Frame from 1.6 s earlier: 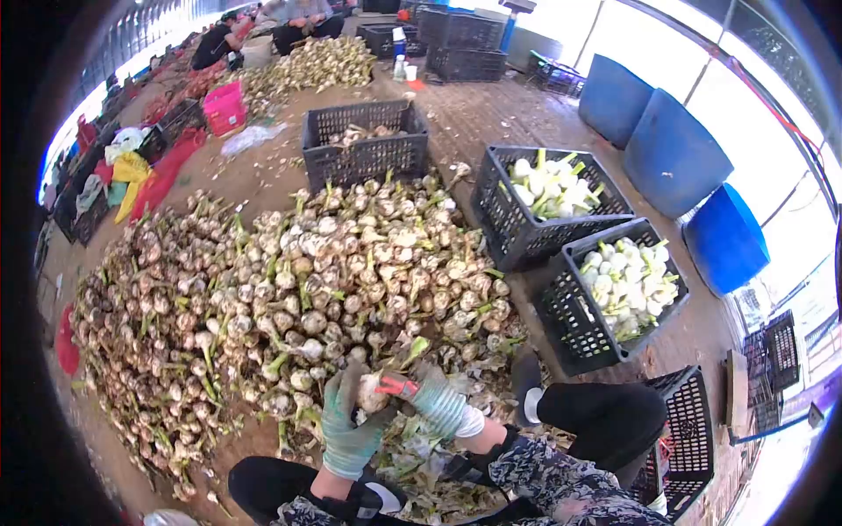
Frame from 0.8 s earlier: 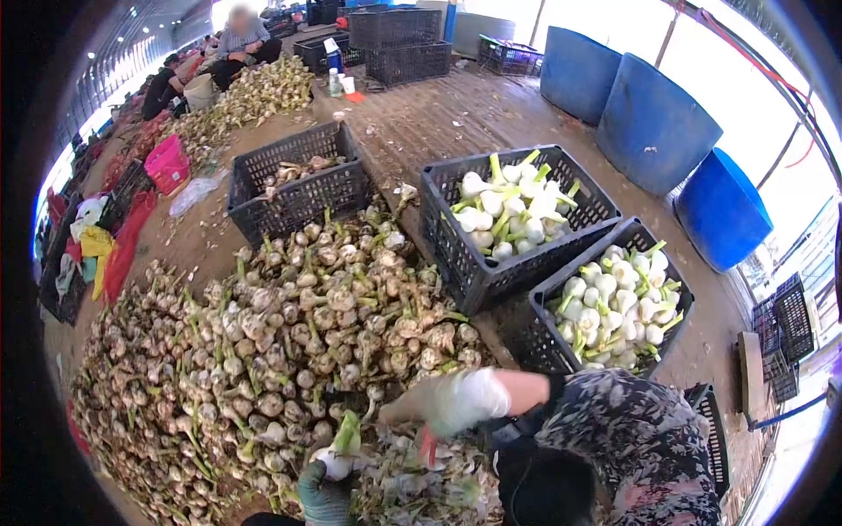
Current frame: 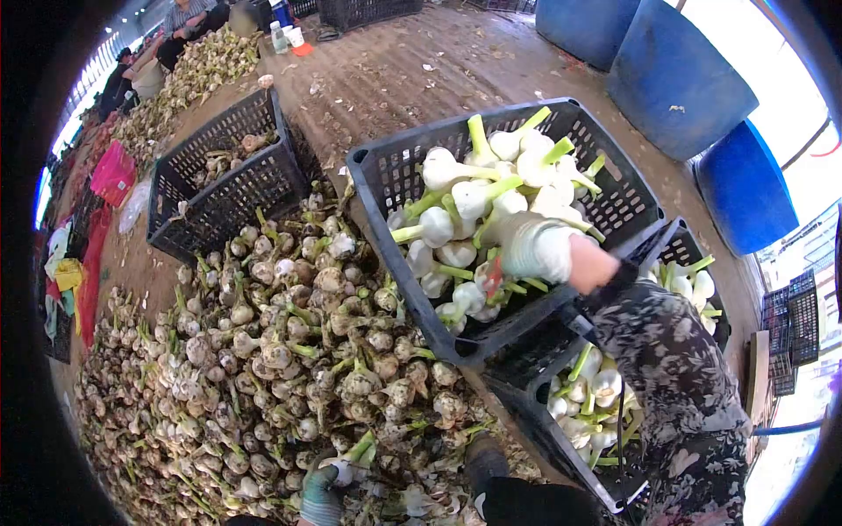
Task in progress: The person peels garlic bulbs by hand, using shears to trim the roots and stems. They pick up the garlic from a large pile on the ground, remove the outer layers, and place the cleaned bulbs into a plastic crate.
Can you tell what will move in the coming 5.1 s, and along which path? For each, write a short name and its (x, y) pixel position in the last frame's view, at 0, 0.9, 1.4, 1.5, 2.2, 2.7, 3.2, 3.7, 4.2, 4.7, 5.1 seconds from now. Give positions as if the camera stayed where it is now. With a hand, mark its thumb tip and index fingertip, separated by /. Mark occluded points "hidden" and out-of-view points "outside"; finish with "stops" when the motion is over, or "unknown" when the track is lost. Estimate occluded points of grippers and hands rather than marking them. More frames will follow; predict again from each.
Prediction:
red-handled shears: (493, 275) (668, 319) outside outside hidden hidden outside outside outside outside outside
large garlic bulb with thick green stem: (339, 471) (361, 485) outside outside hidden hidden hidden outside outside outside outside
left hand: (332, 468)/(344, 469) (357, 489)/(378, 475) outside outside unknown
right hand: (499, 275)/(488, 251) (671, 313)/(640, 272) outside outside unknown

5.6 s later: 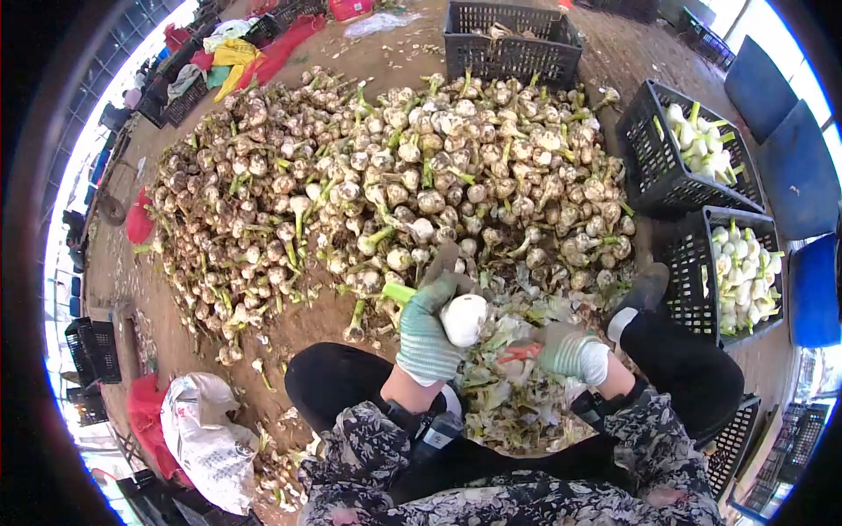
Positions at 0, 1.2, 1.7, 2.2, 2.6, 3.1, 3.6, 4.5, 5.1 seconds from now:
red-handled shears: (521, 352) (545, 312) (525, 319) (536, 351) (542, 342) (538, 354) (513, 437) (536, 315) (515, 345)
large garlic bulb with thick green stem: (464, 320) (479, 333) (490, 330) (471, 333) (476, 343) (484, 359) (465, 330) (486, 334) (482, 336)
left hand: (450, 280)/(458, 253) (463, 293)/(470, 265) (514, 326)/(523, 298) (454, 283)/(474, 265) (455, 296)/(472, 272) (478, 313)/(495, 289) (456, 283)/(480, 276) (469, 285)/(486, 274) (474, 290)/(487, 284)
right hand: (523, 340)/(513, 326) (531, 314)/(519, 307) (516, 299)/(499, 279) (528, 327)/(524, 287) (535, 368)/(511, 341) (544, 358)/(515, 340) (520, 405)/(509, 391) (517, 344)/(501, 318) (513, 343)/(514, 315)

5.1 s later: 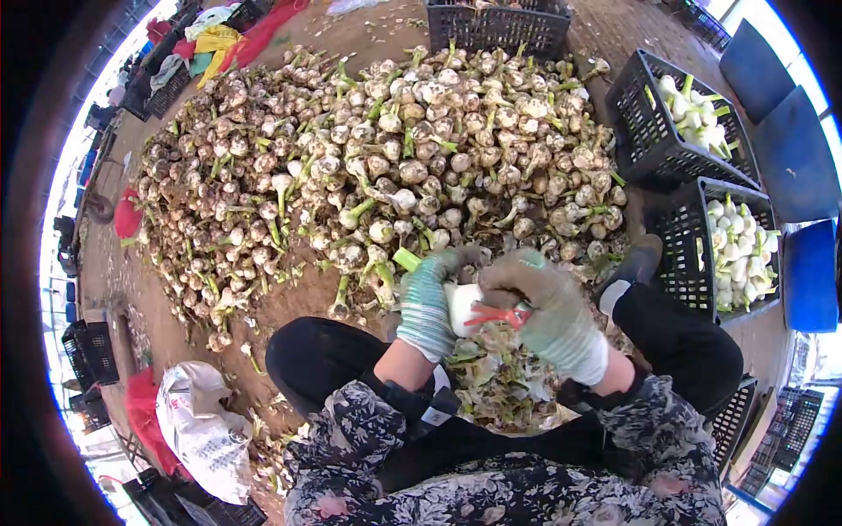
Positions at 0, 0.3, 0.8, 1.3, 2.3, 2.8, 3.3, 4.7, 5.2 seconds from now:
red-handled shears: (496, 316) (498, 334) (588, 184) (533, 222) (494, 252) (489, 255) (514, 275) (527, 299) (551, 260)
large garlic bulb with thick green stem: (464, 308) (468, 295) (706, 96) hidden hidden hidden hidden hidden hidden
garlic bulb with short stem: hidden hidden hidden (515, 241) (461, 245) (457, 244) (455, 254) (494, 289) (493, 283)
left hand: (452, 257)/(467, 251) (436, 240)/(458, 244) (405, 226)/(427, 221) (434, 231)/(442, 228) (446, 247)/(426, 214) (458, 248)/(445, 222) (463, 263)/(448, 222) (506, 313)/(493, 241) (509, 307)/(484, 239)
right hand: (494, 313)/(494, 282) (486, 345)/(482, 297) (595, 175)/(585, 166) (522, 228)/(516, 228) (483, 248)/(484, 226) (477, 252)/(479, 225) (499, 248)/(492, 239) (529, 281)/(533, 276) (543, 260)/(521, 244)

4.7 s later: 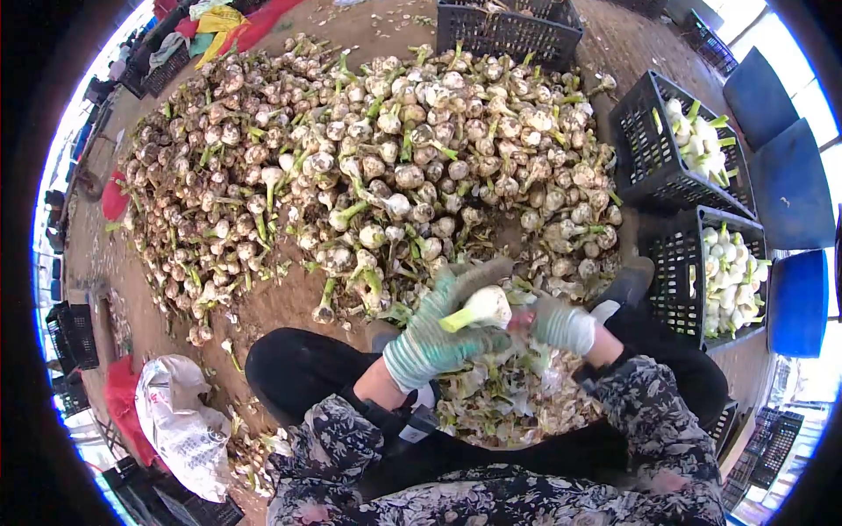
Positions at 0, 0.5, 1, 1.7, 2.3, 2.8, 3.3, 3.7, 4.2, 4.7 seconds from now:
red-handled shears: (521, 320) (556, 292) (513, 342) (498, 308) (515, 292) (508, 317) (499, 335) (629, 228) (549, 254) (501, 290)
garlic bulb with short stem: (488, 308) (487, 302) (487, 306) (466, 295) (470, 274) (457, 275) (483, 293) (730, 246) hidden hidden
garlic bulb with long pale stem: hidden hidden hidden hidden hidden hidden hidden hidden (521, 250) (468, 260)
left hand: (506, 342)/(498, 267) (508, 335)/(486, 262) (505, 334)/(492, 277) (461, 269)/(463, 251) (445, 265)/(454, 245) (426, 262)/(446, 245) (462, 258)/(478, 254) (476, 250)/(481, 243) (472, 253)/(480, 251) (458, 257)/(455, 232)
right hand: (524, 303)/(528, 297) (550, 293)/(524, 271) (525, 318)/(518, 306) (489, 305)/(494, 276) (518, 303)/(518, 286) (507, 296)/(508, 269) (500, 318)/(516, 249) (631, 232)/(613, 226) (548, 256)/(536, 248) (501, 279)/(507, 245)

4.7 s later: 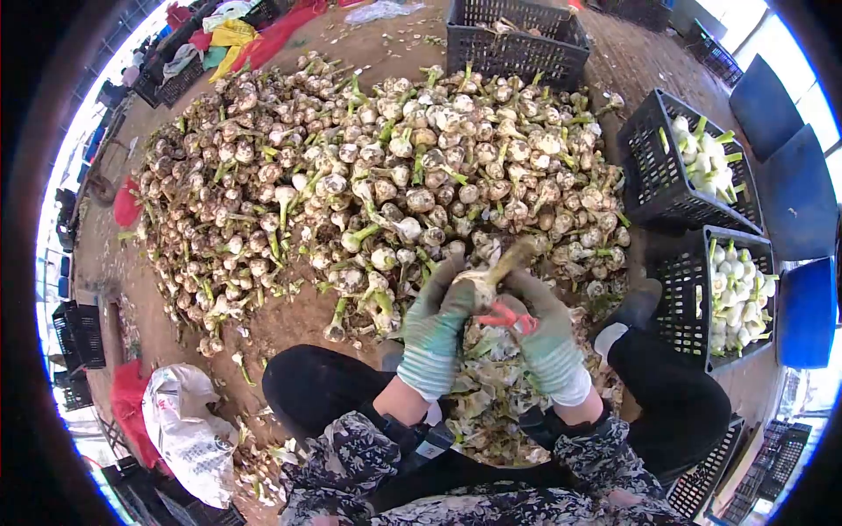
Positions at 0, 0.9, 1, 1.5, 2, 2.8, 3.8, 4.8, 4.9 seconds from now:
red-handled shears: (507, 318) (543, 323) (543, 318) (540, 321) (551, 335) (601, 284) (562, 338) (557, 321) (550, 334)
garlic bulb with long pale stem: (475, 289) (503, 303) (505, 303) (498, 310) (502, 349) (500, 338) (522, 355) (512, 346) (511, 349)
left hand: (466, 287)/(464, 261) (510, 325)/(490, 275) (507, 320)/(492, 275) (508, 312)/(486, 274) (487, 293)/(514, 313) (515, 357)/(510, 301) (523, 384)/(522, 312) (498, 304)/(503, 281) (496, 295)/(503, 275)
right hand: (507, 308)/(513, 274) (538, 308)/(525, 294) (544, 308)/(526, 295) (533, 316)/(526, 307) (536, 335)/(528, 308) (590, 286)/(581, 277) (553, 337)/(538, 327) (548, 325)/(537, 309) (541, 332)/(527, 306)

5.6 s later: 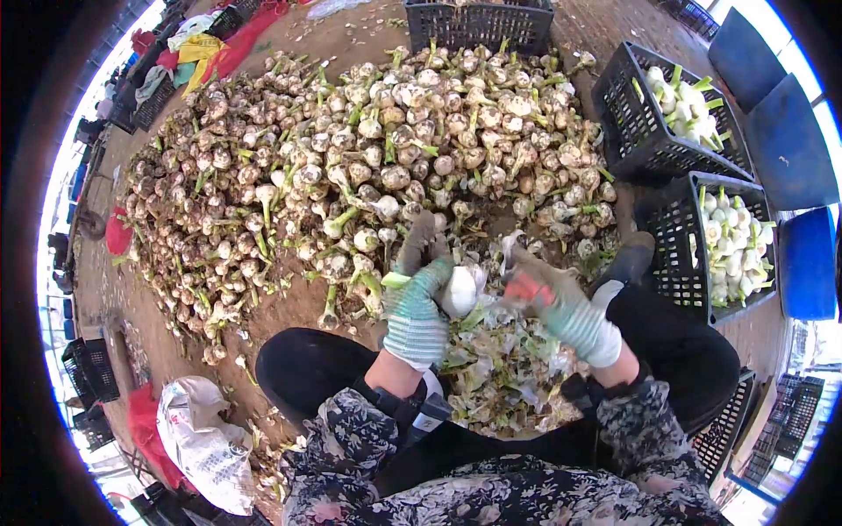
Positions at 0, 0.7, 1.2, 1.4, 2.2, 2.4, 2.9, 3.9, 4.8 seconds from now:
red-handled shears: (529, 289) (531, 311) (535, 332) (561, 322) (710, 266) (560, 267) (546, 309) (559, 297) (557, 302)
garlic bulb with long pale stem: (459, 291) (478, 312) (533, 311) (527, 307) (732, 220) (728, 223) hidden hidden hidden
small garlic bulb with thin stem: hidden hidden hidden hidden hidden hidden (545, 278) (519, 292) (515, 284)
left hand: (449, 269)/(431, 225) (464, 266)/(471, 236) (501, 267)/(492, 214) (499, 261)/(501, 220) (446, 230)/(456, 222) (466, 247)/(475, 241) (498, 265)/(500, 251) (532, 320)/(513, 264) (521, 295)/(513, 261)
right hand: (518, 276)/(509, 262) (524, 304)/(519, 270) (548, 320)/(523, 293) (564, 304)/(552, 273) (692, 247)/(674, 223) (559, 274)/(566, 255) (535, 297)/(548, 253) (550, 293)/(546, 268) (553, 300)/(551, 275)

